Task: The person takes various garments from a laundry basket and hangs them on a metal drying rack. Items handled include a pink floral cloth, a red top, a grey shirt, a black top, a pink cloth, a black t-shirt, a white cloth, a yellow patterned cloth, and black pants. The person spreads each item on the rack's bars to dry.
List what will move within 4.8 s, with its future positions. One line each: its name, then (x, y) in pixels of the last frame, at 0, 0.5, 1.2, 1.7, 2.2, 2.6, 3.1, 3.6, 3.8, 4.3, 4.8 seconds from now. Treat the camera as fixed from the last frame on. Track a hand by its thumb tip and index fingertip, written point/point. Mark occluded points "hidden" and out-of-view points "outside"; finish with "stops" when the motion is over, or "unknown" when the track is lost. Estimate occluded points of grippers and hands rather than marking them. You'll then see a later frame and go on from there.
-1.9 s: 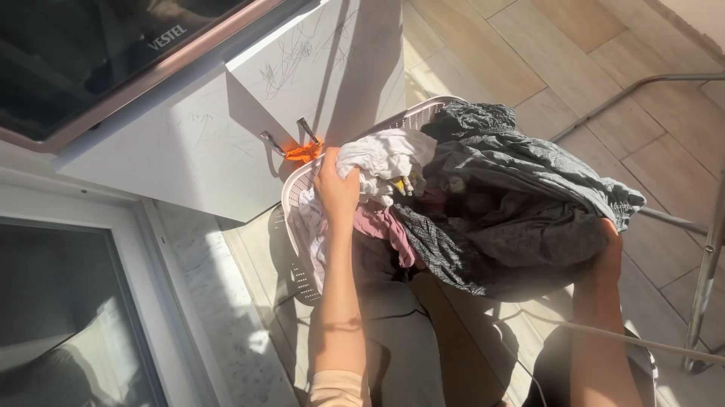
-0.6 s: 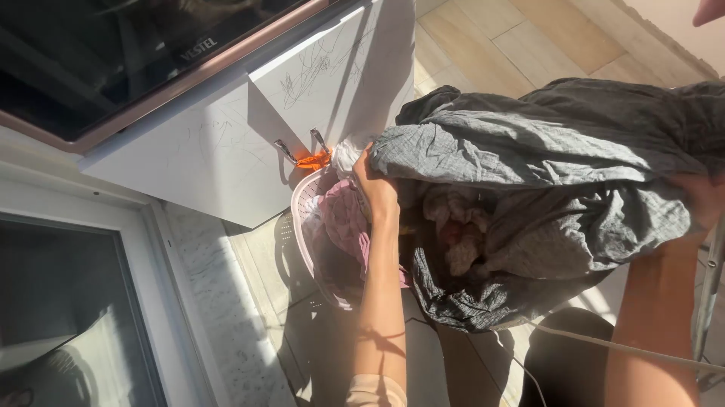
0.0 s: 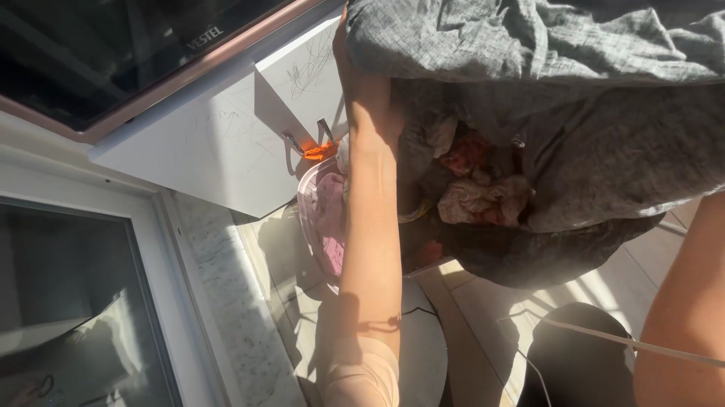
large grey sheet: (555, 113) (496, 174) (488, 140) (531, 91) (484, 136) (501, 107) (534, 90) (509, 153) (502, 153) (509, 103) (512, 176)
left hand: (405, 53)/(410, 46) (398, 132)/(397, 147) (417, 131)/(383, 92) (418, 129)/(412, 115) (404, 72)/(410, 61) (470, 97)/(443, 31) (444, 97)/(418, 75) (467, 64)/(464, 68) (465, 90)/(467, 83) (452, 160)/(417, 130) (434, 149)/(426, 161)
right hand: (682, 140)/(685, 135) (571, 156)/(582, 165) (495, 131)/(523, 96) (570, 100)/(581, 87) (518, 135)/(522, 124) (507, 123)/(506, 115) (558, 158)/(551, 154) (546, 103)/(537, 102) (544, 75)/(536, 75) (574, 71)/(569, 68) (518, 102)/(555, 102)

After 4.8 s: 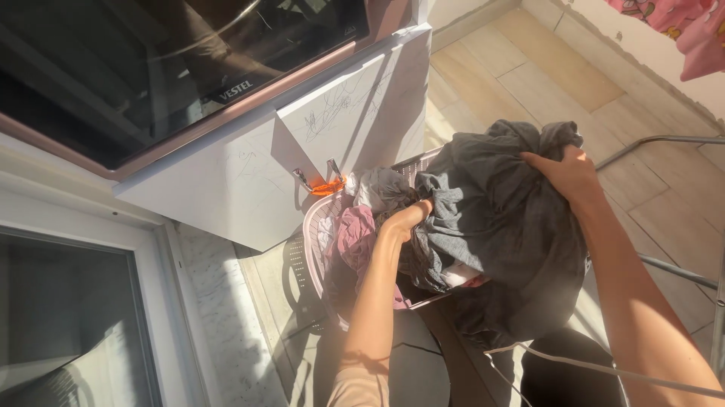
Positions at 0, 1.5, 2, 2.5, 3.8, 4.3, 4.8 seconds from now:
large grey sheet: (510, 220) (509, 209) (485, 248) (493, 228) (512, 206) (680, 68) (613, 75)
black top: hidden hidden (421, 241) (381, 207) (313, 175) stops
left hand: (434, 190)/(426, 200) (411, 155)/(410, 156) (473, 191)/(450, 182) (359, 214)/(354, 192) (451, 221)/(438, 186) (453, 165)/(399, 95) (417, 16)/(450, 94)
right hand: (515, 153)/(550, 153) (547, 176)/(534, 179) (434, 208)/(470, 160) (504, 155)/(524, 146) (554, 147)/(563, 128) unknown

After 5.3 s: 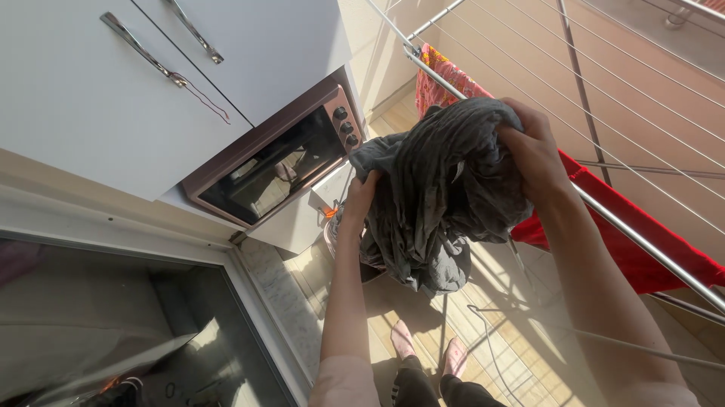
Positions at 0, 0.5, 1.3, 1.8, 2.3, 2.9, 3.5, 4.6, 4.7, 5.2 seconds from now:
large grey sheet: (442, 192) (446, 183) (464, 183) (531, 165) (487, 216) (516, 199) (636, 224) outside outside outside
left hand: (378, 169)/(378, 175) (412, 198)/(402, 176) (349, 172)/(333, 158) (430, 197)/(423, 195) (499, 199)/(496, 134) (477, 228)/(452, 185) (583, 231)/(581, 148) outside outside outside
right hand: (487, 142)/(473, 124) (450, 100)/(448, 100) (532, 77)/(521, 62) (645, 60)/(637, 20) (453, 231)/(473, 170) (537, 173)/(554, 136) (585, 222)/(585, 217) outside outside outside

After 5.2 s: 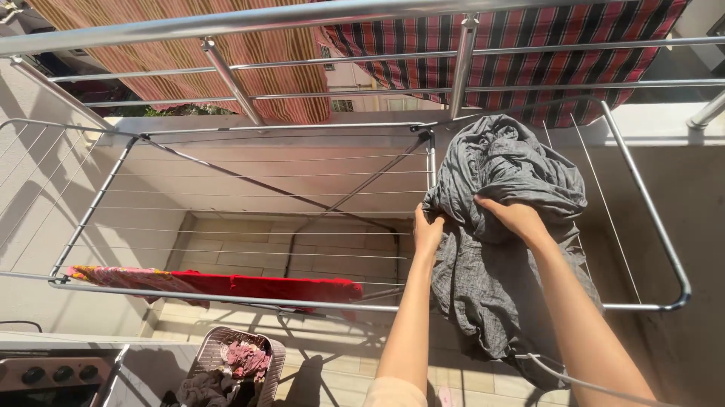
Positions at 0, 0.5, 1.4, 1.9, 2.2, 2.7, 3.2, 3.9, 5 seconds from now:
large grey sheet: (510, 226) (565, 259) hidden hidden hidden hidden hidden hidden hidden
black top: (172, 400) (172, 400) (172, 400) (172, 400) outside outside outside outside outside
left hand: (441, 217)/(422, 201) (418, 243)/(422, 236) outside outside outside outside outside outside (61, 406)/(71, 371)
right hand: (472, 203)/(501, 211) (442, 250)/(436, 237) outside outside outside (179, 406)/(182, 406) (110, 367)/(104, 349) (35, 401)/outside (186, 337)/(197, 322)

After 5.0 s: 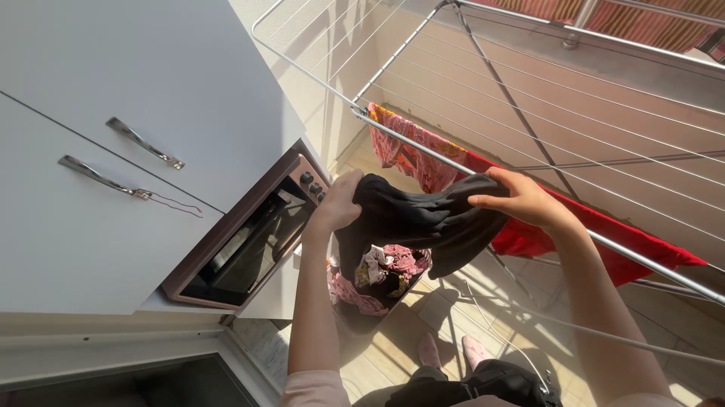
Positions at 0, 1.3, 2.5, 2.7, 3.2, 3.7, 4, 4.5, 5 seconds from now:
black top: (419, 220) (481, 225) (463, 227) (462, 226) (445, 213) (430, 189) stops
left hand: (352, 207)/(360, 185) (458, 167)/(454, 170) (400, 150)/(399, 150) (389, 145)/(386, 141) (411, 145)/(401, 141) (380, 157)/(372, 146) (364, 228)/(365, 227) (355, 323)/(354, 321) (351, 324)/(357, 324)
right hand: (480, 198)/(481, 190) (543, 214)/(539, 206) (543, 227)/(539, 219) (543, 217)/(537, 210) (484, 197)/(475, 178) (509, 191)/(505, 184) (411, 229)/(401, 221) (368, 308)/(364, 304) (356, 299)/(357, 299)

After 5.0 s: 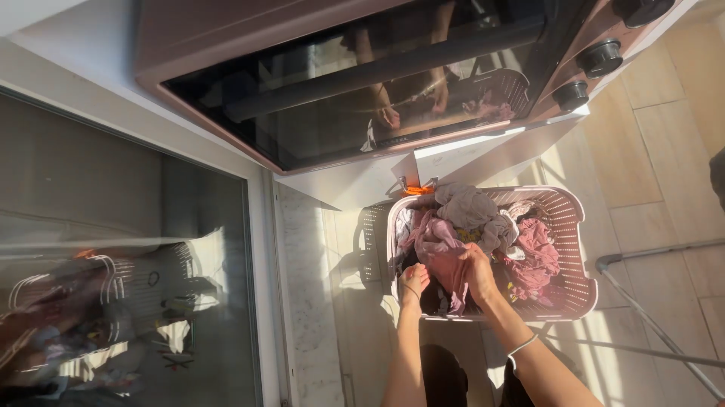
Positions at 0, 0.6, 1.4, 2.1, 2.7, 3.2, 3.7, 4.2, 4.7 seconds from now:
left hand: (418, 259)/(423, 261) (611, 249)/(638, 236) unknown
right hand: (457, 250)/(457, 249) outside unknown

